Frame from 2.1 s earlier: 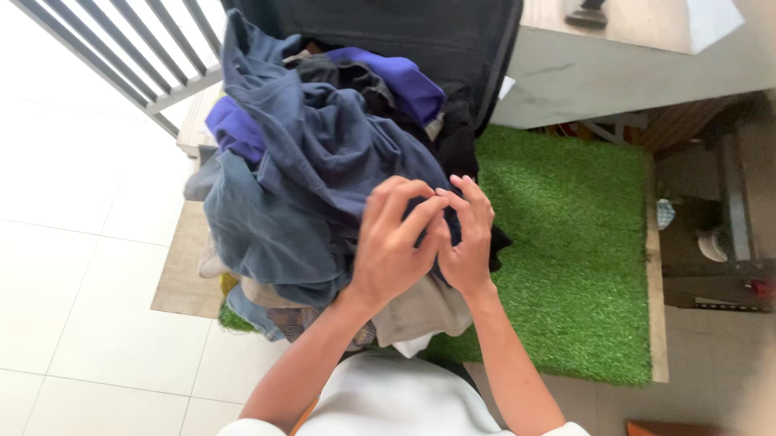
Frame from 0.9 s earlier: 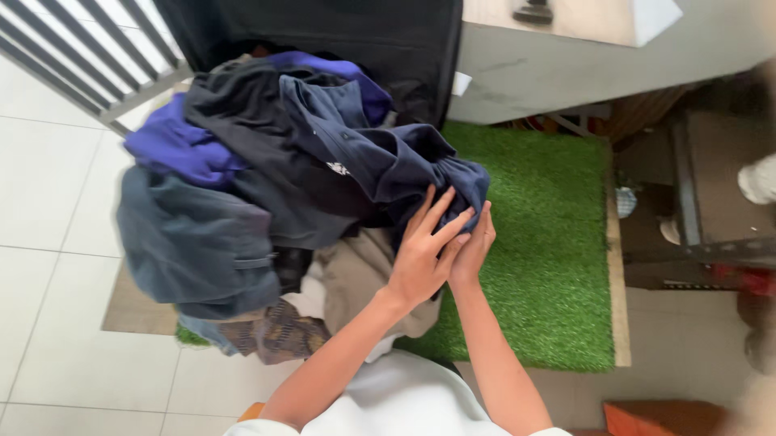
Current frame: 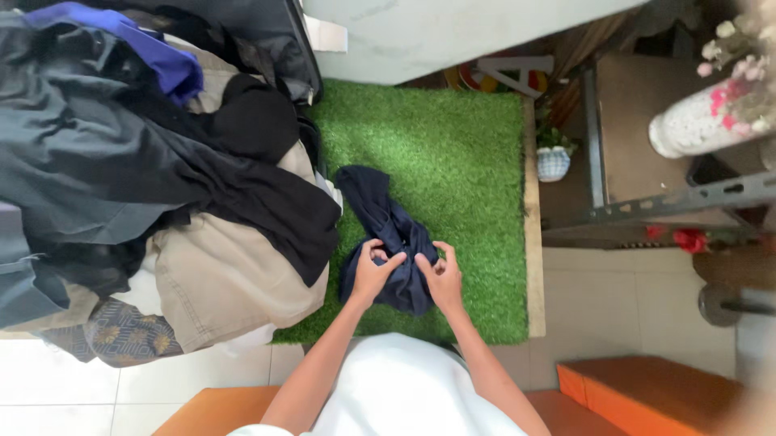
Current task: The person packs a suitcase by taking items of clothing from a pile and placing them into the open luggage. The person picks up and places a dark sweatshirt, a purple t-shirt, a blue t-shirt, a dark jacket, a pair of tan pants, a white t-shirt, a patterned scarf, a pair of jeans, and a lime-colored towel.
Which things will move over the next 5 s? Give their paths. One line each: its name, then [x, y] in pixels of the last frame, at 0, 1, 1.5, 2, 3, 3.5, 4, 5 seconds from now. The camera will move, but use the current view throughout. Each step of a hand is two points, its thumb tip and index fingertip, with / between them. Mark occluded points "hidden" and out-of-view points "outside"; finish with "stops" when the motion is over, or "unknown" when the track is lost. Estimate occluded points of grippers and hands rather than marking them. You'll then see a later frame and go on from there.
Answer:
navy blue garment: [388, 245] [418, 248] [420, 255] [488, 160] stops
left hand: [400, 257]/[384, 245] [390, 238]/[380, 232] [409, 239]/[405, 238] [457, 155]/[447, 137] [399, 280]/[398, 251] [368, 329]/[373, 300] [361, 341]/[367, 313] [192, 244]/[176, 212]
right hand: [420, 259]/[433, 247] [491, 231]/[472, 227] [450, 244]/[445, 240] [534, 181]/[544, 176] [401, 279]/[410, 254] [371, 326]/[381, 300] [366, 338]/[378, 313] [226, 234]/[224, 218]

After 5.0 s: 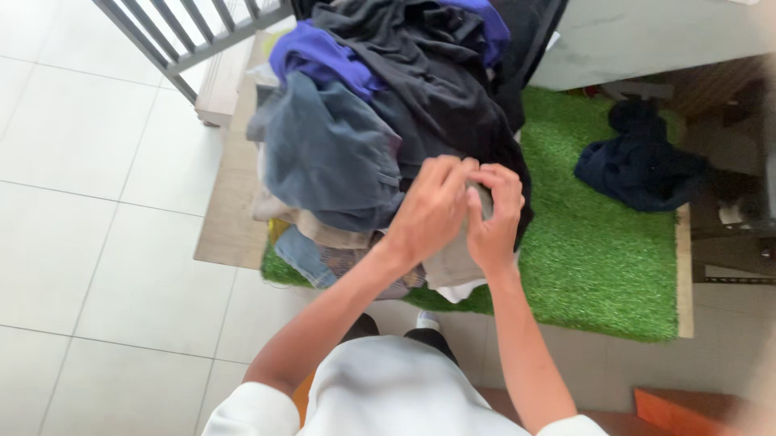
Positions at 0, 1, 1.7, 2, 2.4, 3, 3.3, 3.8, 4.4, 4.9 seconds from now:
black shirt: [436, 103] [424, 88] [466, 126] [488, 174] [506, 210] [527, 238] [537, 244] [531, 253] [656, 182] [640, 166]
left hand: [462, 194]/[475, 162] [424, 148]/[433, 117] [518, 206]/[517, 189] [494, 208]/[486, 204] [519, 237]/[514, 233] [507, 246]/[509, 234] [515, 243]/[495, 218] [518, 232]/[511, 234] [634, 183]/[603, 158] [560, 229]/[554, 211]
right hand: [470, 193]/[474, 178] [449, 137]/[450, 132] [547, 201]/[542, 206] [533, 247]/[533, 247] [548, 248]/[532, 261] [573, 243]/[567, 236] [597, 244]/[587, 238] [557, 240]/[550, 234] [703, 199]/[715, 192] [610, 222]/[654, 208]

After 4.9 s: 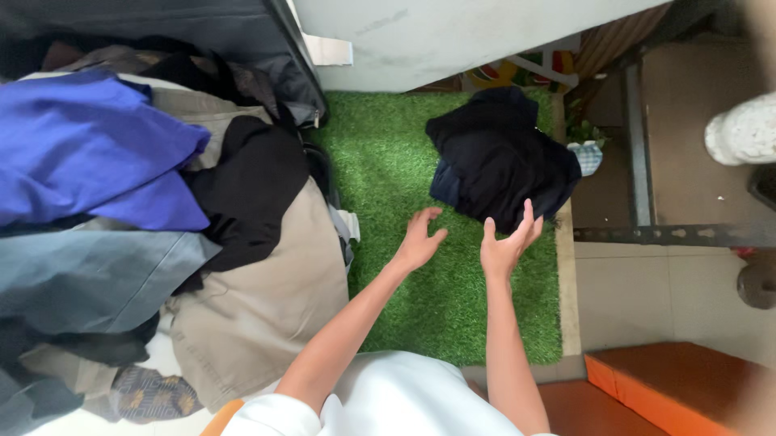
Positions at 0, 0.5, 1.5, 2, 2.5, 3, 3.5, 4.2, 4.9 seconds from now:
purple t-shirt: [85, 148] [85, 148] [85, 148] [85, 148] [157, 113] [132, 132] [251, 179] [356, 232] [405, 253]
left hand: [443, 230]/[438, 208] [419, 249]/[419, 237] [245, 315]/[240, 296] outside [66, 195]/[54, 178] [71, 237]/[50, 222] [297, 263]/[293, 247] [385, 269]/[409, 278] [402, 252]/[353, 224]
right hand: [488, 220]/[529, 198] [444, 244]/[455, 225] [281, 274]/[283, 270] [92, 237]/[83, 223] [123, 191]/[110, 159] [167, 206]/[173, 202] [330, 234]/[331, 222] [437, 248]/[426, 237] [468, 255]/[455, 246]

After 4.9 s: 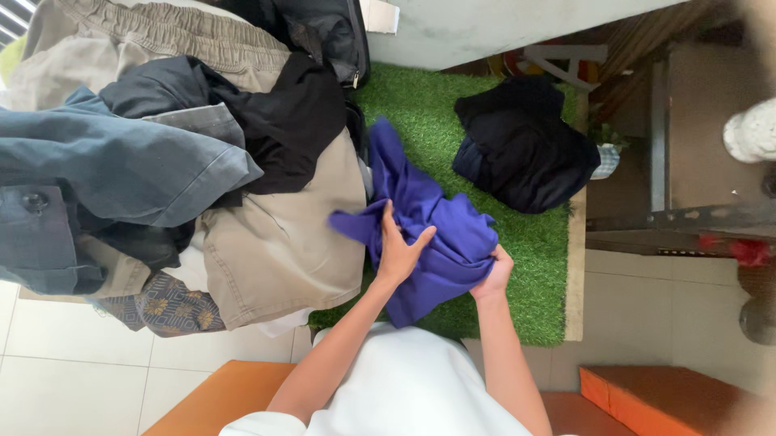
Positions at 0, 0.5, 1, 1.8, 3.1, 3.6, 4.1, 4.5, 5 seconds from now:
purple t-shirt: [430, 236] [433, 239] [433, 229] [437, 201] [436, 128] stops
left hand: [430, 230]/[385, 199] [409, 213]/[414, 224] [403, 199]/[409, 197] [398, 198]/[406, 197] [425, 246]/[420, 233] [418, 276]/[417, 261] [386, 275]/[387, 259] [280, 271]/[275, 253] [109, 216]/[6, 193]
right hand: [491, 245]/[479, 236] [482, 230]/[480, 211] [460, 214]/[456, 206] [463, 211]/[461, 214] [446, 237]/[450, 216] [426, 269]/[426, 251] [395, 259]/[395, 245] [305, 250]/[304, 232] [195, 232]/[191, 195]

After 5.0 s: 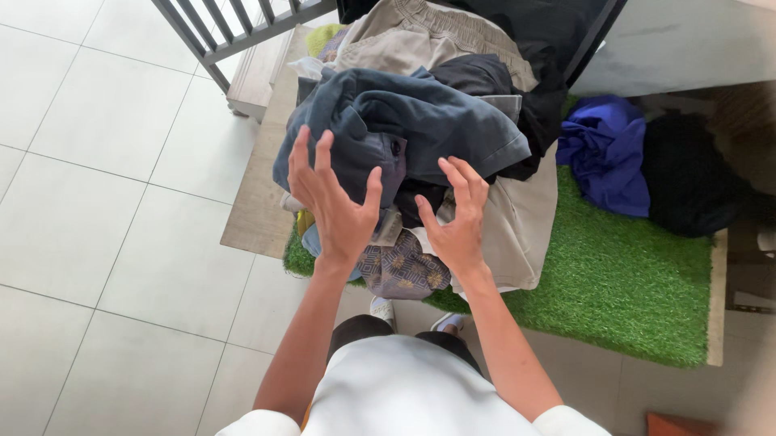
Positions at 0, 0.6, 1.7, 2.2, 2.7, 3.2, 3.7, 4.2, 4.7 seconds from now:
blue-grey pants: [388, 127] [394, 144] [585, 223] [588, 239] [595, 239] [581, 240] [573, 238] [584, 236] [609, 237]
left hand: [373, 172]/[332, 137] [402, 197]/[362, 162] [575, 276]/[573, 265] [550, 261]/[548, 270] [563, 264]/[537, 224] [554, 235]/[537, 225] [537, 229]/[527, 224] [540, 229]/[530, 225] [546, 238]/[534, 225]
right hand: [419, 199]/[439, 165] [436, 184]/[449, 160] [592, 251]/[579, 240] [607, 261]/[596, 245] [599, 255]/[595, 244] [585, 247]/[585, 242] [580, 242]/[571, 250] [592, 243]/[589, 241] [607, 250]/[609, 239]

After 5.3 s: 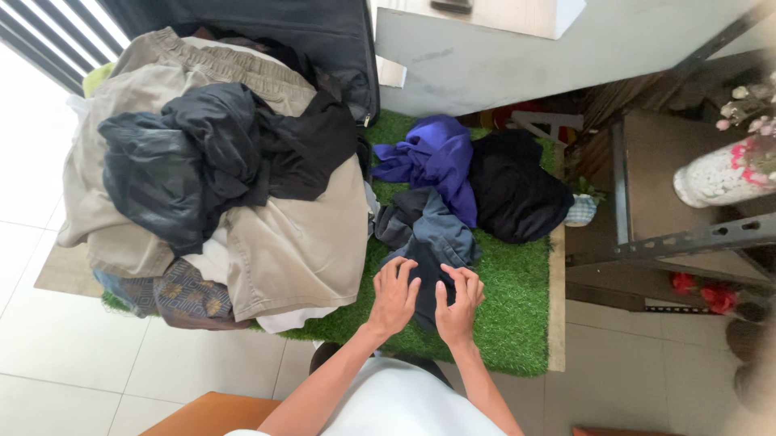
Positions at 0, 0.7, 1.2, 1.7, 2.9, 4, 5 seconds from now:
charcoal black garment: [261, 145] [261, 145] [261, 145] [271, 136] [337, 209] [418, 247] [436, 232]
dark grey striped garment: [152, 179] [152, 179] [152, 179] [185, 169] [173, 160] stops
left hand: [418, 282]/[413, 262] [389, 280]/[390, 260] [283, 209]/[274, 185] [277, 194]/[264, 161] [310, 201]/[306, 189] [387, 230]/[386, 232] [393, 208]/[382, 188]
right hand: [438, 286]/[444, 268] [400, 265]/[399, 255] [316, 218]/[314, 203] [302, 175]/[328, 145] [417, 218]/[406, 232] [437, 246]/[462, 220] [479, 222]/[487, 205]

